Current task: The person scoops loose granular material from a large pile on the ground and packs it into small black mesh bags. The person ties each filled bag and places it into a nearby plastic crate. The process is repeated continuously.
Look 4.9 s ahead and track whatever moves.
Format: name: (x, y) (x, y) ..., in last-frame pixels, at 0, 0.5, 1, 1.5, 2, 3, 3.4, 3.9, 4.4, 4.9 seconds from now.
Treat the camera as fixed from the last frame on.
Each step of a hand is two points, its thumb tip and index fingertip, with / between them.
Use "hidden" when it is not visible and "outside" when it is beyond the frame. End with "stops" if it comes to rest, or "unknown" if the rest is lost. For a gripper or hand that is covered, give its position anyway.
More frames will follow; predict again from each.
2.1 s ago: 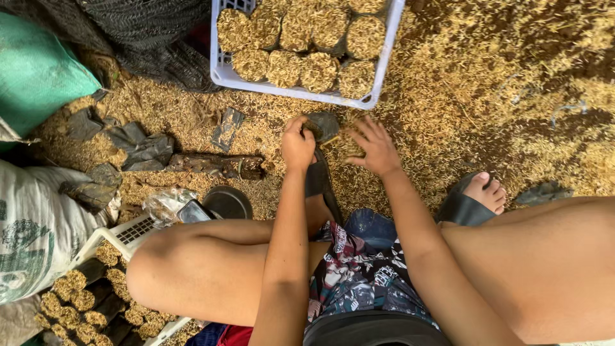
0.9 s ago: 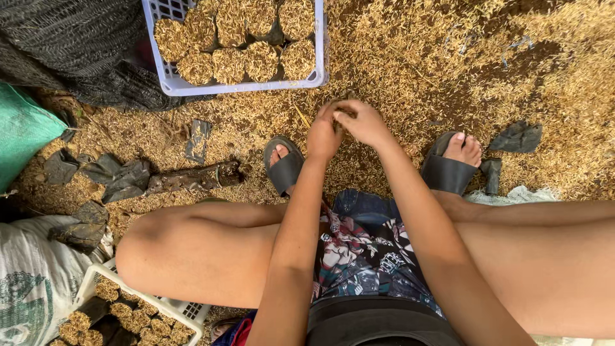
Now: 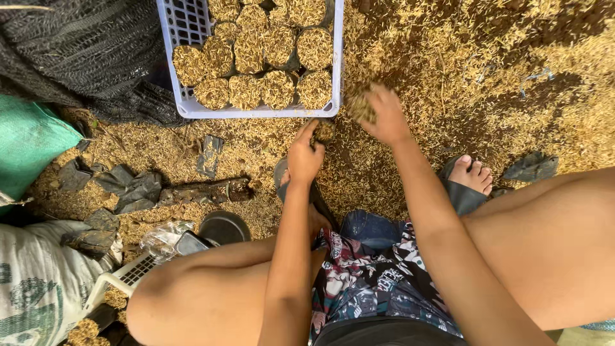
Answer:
small black plastic planting bag: (324, 132) (335, 132) (291, 145) (290, 146) (347, 145) (366, 148) (358, 146) (351, 149) (353, 145) (352, 150)
left hand: (317, 142)/(316, 116) (327, 142)/(323, 120) (285, 154)/(275, 137) (285, 158)/(279, 138) (338, 159)/(335, 134) (354, 162)/(358, 131) (351, 157)/(353, 128) (340, 158)/(346, 151) (340, 156)/(345, 157) (337, 149)/(340, 141)
right hand: (357, 121)/(364, 93) (403, 131)/(432, 111) (324, 185)/(306, 169) (341, 151)/(350, 124) (363, 134)/(356, 137) (383, 138)/(376, 126) (376, 150)/(352, 136) (370, 145)/(358, 136) (370, 145)/(360, 139) (355, 164)/(355, 156)

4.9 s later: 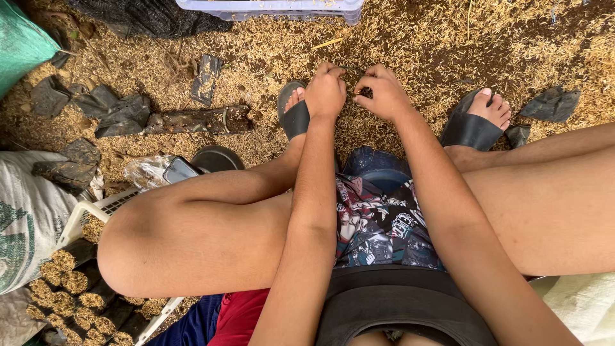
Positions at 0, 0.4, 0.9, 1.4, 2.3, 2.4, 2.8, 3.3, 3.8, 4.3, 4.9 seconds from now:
small black plastic planting bag: (355, 84) (349, 83) (352, 82) (353, 78) (345, 72) (347, 76) (349, 85) (358, 82) (364, 83) (364, 90) (365, 77)
left hand: (338, 81)/(342, 73) (335, 90)/(340, 78) (339, 100)/(336, 81) (347, 94)/(331, 79) (351, 96)/(344, 83) (353, 96)/(346, 89) (342, 80)/(327, 76) (350, 76)/(347, 71) (354, 81)/(353, 79) (348, 75)/(346, 79) outside
right hand: (357, 99)/(357, 90) (355, 93)/(361, 77) (367, 58)/(369, 57) (372, 78)/(377, 78) (380, 97)/(383, 105) (381, 89)/(380, 87) (350, 119)/(366, 87) (370, 142)/(361, 130) (367, 85)/(373, 74) (356, 113)/(346, 84) (335, 106)/(331, 72)

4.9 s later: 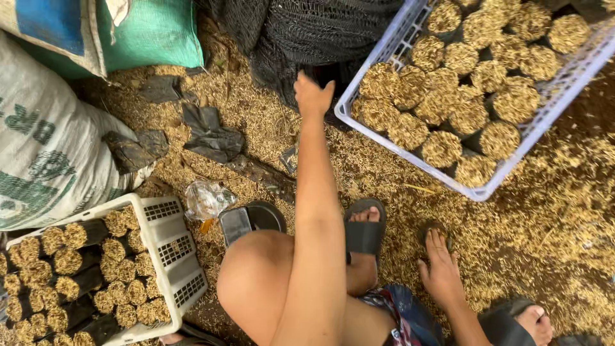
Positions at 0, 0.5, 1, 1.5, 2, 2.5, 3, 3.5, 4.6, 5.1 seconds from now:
small black plastic planting bag: (433, 235) (433, 235) (433, 235) (433, 235) (433, 235) (433, 235) (433, 235) (458, 249) (444, 246) (444, 246)
left hand: (332, 84)/(300, 73) (345, 57)/(322, 57) (350, 64)/(311, 58) (326, 45)/(321, 52) (452, 216)/(457, 213) (418, 257)/(420, 239) (420, 282)/(427, 258) (471, 266)/(473, 246) (442, 243)/(433, 226) (447, 223)/(427, 218)
right hand: (421, 260)/(432, 231) (420, 263)/(435, 235) (422, 265)/(437, 236) (426, 257)/(435, 235) (436, 263)/(448, 259) (446, 298)/(444, 298) (431, 281)/(430, 272) (479, 266)/(474, 261) (494, 281)/(503, 265) (495, 289)/(519, 274)

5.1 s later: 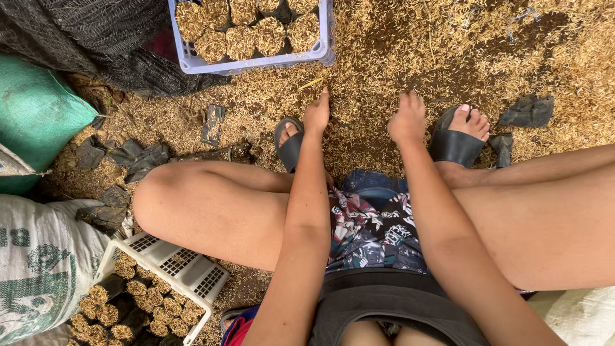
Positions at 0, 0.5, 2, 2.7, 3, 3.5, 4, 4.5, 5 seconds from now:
small black plastic planting bag: (342, 108) (342, 108) (338, 112) (343, 114) (343, 121) (346, 117) (343, 110) (346, 112) (342, 115)
left hand: (329, 93)/(324, 103) (323, 122)/(323, 118) (335, 102)/(332, 103) (334, 105)/(330, 112) (338, 114)/(335, 129) (345, 122)/(344, 123) (336, 103)/(332, 95) (343, 104)/(342, 96) (339, 100)/(335, 101)
right hand: (394, 114)/(402, 89) (346, 168)/(359, 151) (340, 134)/(343, 109) (349, 122)/(352, 100) (347, 119)/(352, 107) (350, 115)/(346, 116) (351, 138)/(361, 123) (354, 132)/(354, 126) (352, 124)/(347, 104)

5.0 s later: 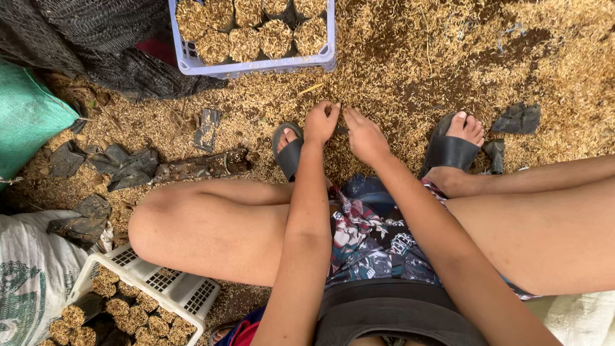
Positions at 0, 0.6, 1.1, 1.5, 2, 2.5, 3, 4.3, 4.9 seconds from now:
small black plastic planting bag: (340, 120) (341, 116) (340, 113) (340, 113) (304, 104) (342, 112) (337, 115) (341, 121) (351, 114)
left hand: (338, 105)/(334, 107) (337, 115)/(334, 118) (345, 107)/(343, 104) (339, 106)/(340, 100) (288, 98)/(291, 94) (337, 101)/(338, 97) (333, 107)/(324, 117) (339, 120)/(341, 118) (332, 105)/(328, 111)
right hand: (352, 129)/(346, 110) (348, 135)/(341, 117) (346, 148)/(338, 121) (350, 133)/(340, 116) (331, 139)/(327, 118) (349, 144)/(347, 142) (358, 127)/(345, 106) (348, 124)/(349, 123) (374, 108)/(371, 95)

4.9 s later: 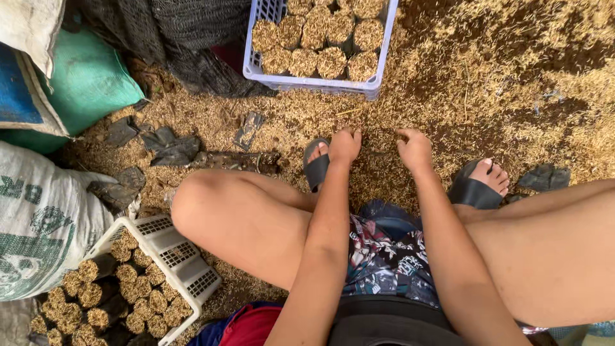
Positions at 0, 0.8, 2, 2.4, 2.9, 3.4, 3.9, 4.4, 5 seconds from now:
small black plastic planting bag: (375, 142) (379, 139) (380, 129) (378, 109) (390, 104) (376, 129) (371, 131) (377, 127) (383, 133)
left hand: (359, 130)/(354, 135) (374, 134)/(372, 130) (374, 124)/(374, 124) (361, 94)/(365, 90) (366, 97)/(372, 95) (368, 117)/(361, 121) (366, 124)/(363, 127) (372, 116)/(363, 122) (381, 124)/(375, 126)
right hand: (398, 140)/(397, 128) (385, 139)/(394, 133) (375, 133)/(382, 120) (382, 108)/(381, 99) (403, 93)/(399, 91) (374, 123)/(384, 115) (373, 130)/(372, 122) (387, 130)/(378, 120) (392, 147)/(387, 134)

